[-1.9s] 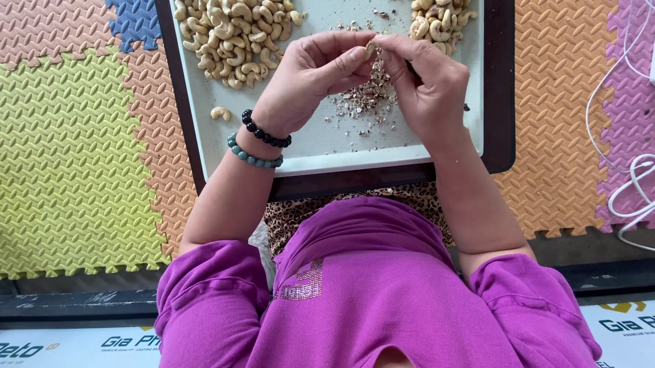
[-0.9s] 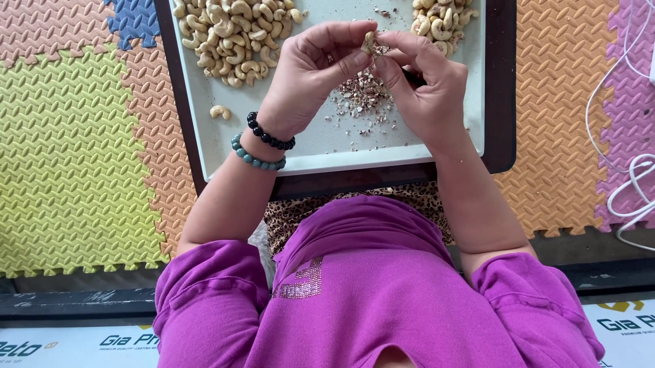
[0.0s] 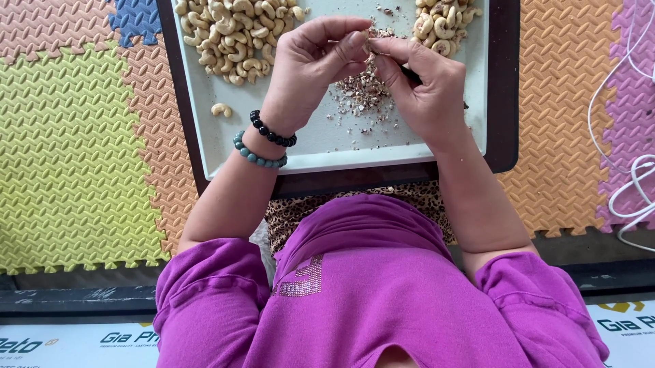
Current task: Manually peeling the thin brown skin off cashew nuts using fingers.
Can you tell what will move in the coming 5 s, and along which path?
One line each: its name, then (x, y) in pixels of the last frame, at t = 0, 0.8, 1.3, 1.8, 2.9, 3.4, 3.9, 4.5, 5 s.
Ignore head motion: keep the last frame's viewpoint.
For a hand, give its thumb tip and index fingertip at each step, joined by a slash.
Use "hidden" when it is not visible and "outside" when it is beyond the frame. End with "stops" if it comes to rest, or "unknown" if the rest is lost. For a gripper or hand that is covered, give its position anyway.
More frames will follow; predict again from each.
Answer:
cashew nut: (367, 48) (369, 48) (369, 51) (367, 54) (369, 48) (370, 52) (368, 40) (374, 53) (220, 2)
small black-handled peeling knife: (412, 76) (411, 73) (414, 77) (423, 75) (416, 73) (422, 74) (421, 74) (424, 71) (478, 65)
left hand: (358, 42)/(364, 24) (357, 44)/(367, 36) (359, 47)/(368, 32) (356, 43)/(368, 38) (358, 45)/(369, 31) (360, 46)/(369, 52) (352, 39)/(363, 38) (362, 51)/(373, 47) (298, 2)/outside
right hand: (376, 62)/(375, 42) (374, 61)/(379, 43) (371, 69)/(378, 42) (376, 54)/(375, 42) (383, 57)/(384, 38) (381, 52)/(377, 38) (388, 52)/(390, 30) (390, 48)/(389, 34) (457, 37)/(466, 15)

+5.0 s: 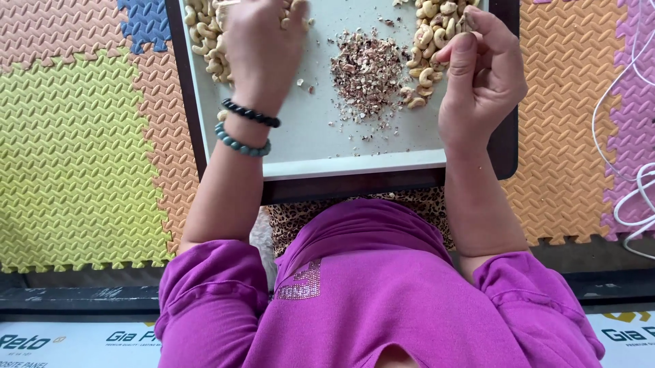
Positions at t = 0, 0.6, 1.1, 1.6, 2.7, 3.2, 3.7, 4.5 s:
cashew nut: hidden hidden (391, 42) (393, 50) (381, 32) (379, 36) (380, 31) (383, 38)
small black-handled peeling knife: (481, 67) (454, 63) (434, 60) (431, 60) (422, 78) stops
left hand: (303, 4)/outside outside (391, 56)/(396, 29) (389, 56)/(392, 43) (374, 52)/(378, 12) (377, 57)/(379, 20) (373, 51)/(378, 15) (378, 59)/(383, 23)
right hand: (461, 40)/(470, 17) (444, 36)/(459, 9) (391, 54)/(430, 0) (384, 63)/(403, 19) (386, 60)/(394, 32) (387, 60)/(388, 40) (391, 56)/(397, 30) (384, 60)/(398, 25)

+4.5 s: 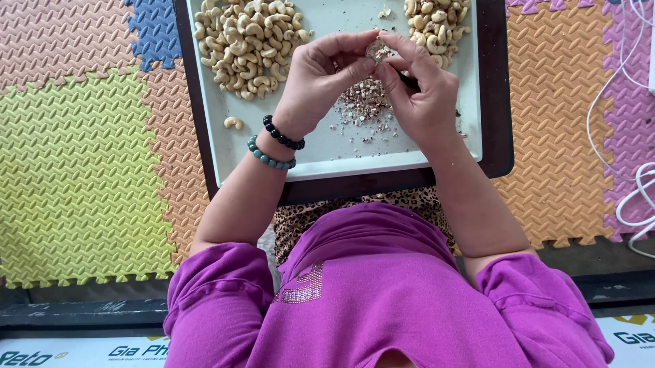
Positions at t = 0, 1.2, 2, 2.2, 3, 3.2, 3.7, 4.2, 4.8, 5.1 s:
left hand: (370, 69)/(372, 35) (370, 73)/(369, 50) (372, 72)/(374, 46) (373, 69)/(374, 39) (359, 50)/(366, 34) (358, 48)/(364, 35) (355, 46)/(359, 37) stops
right hand: (375, 69)/(386, 37) (380, 62)/(379, 44) (389, 56)/(387, 39) (388, 58)/(389, 37) (380, 67)/(379, 48) (373, 71)/(377, 47) (372, 74)/(374, 51) (372, 70)/(369, 56) (378, 66)/(374, 52) (375, 69)/(376, 49)

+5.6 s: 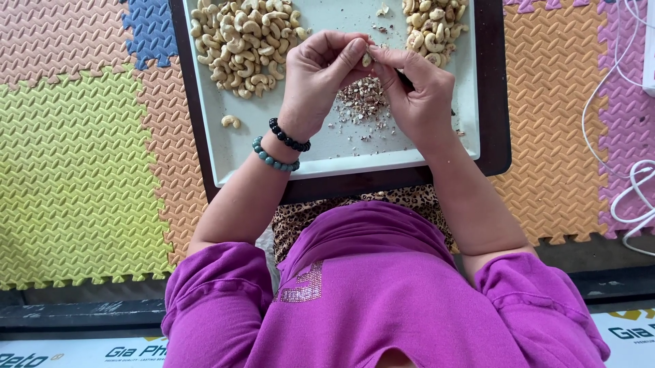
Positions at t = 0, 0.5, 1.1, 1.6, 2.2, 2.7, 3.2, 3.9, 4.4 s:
left hand: (357, 49)/(363, 41) (356, 47)/(361, 40) (375, 70)/(373, 29) (375, 70)/(377, 35) (372, 75)/(376, 41) (371, 77)/(376, 43) (365, 76)/(368, 37) (368, 76)/(372, 38) (365, 70)/(370, 36)
right hand: (374, 65)/(375, 51) (370, 68)/(373, 51) (380, 59)/(383, 47) (380, 58)/(383, 44) (380, 65)/(379, 50) (378, 70)/(378, 52) (377, 66)/(380, 43) (381, 64)/(380, 43) (380, 63)/(386, 34)

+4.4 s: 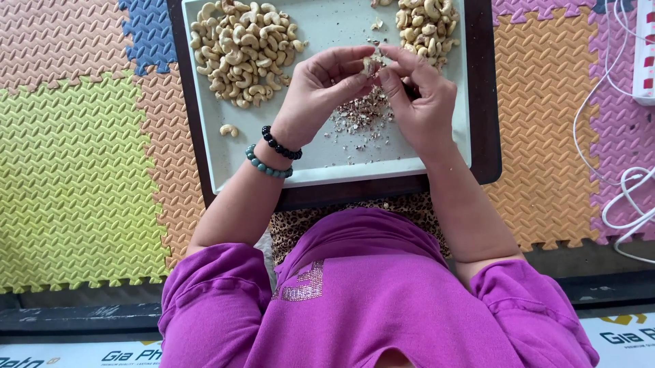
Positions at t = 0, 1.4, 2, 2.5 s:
right hand: (378, 74)/(385, 48) (370, 80)/(370, 63) (373, 74)/(371, 62) (376, 71)/(373, 58)

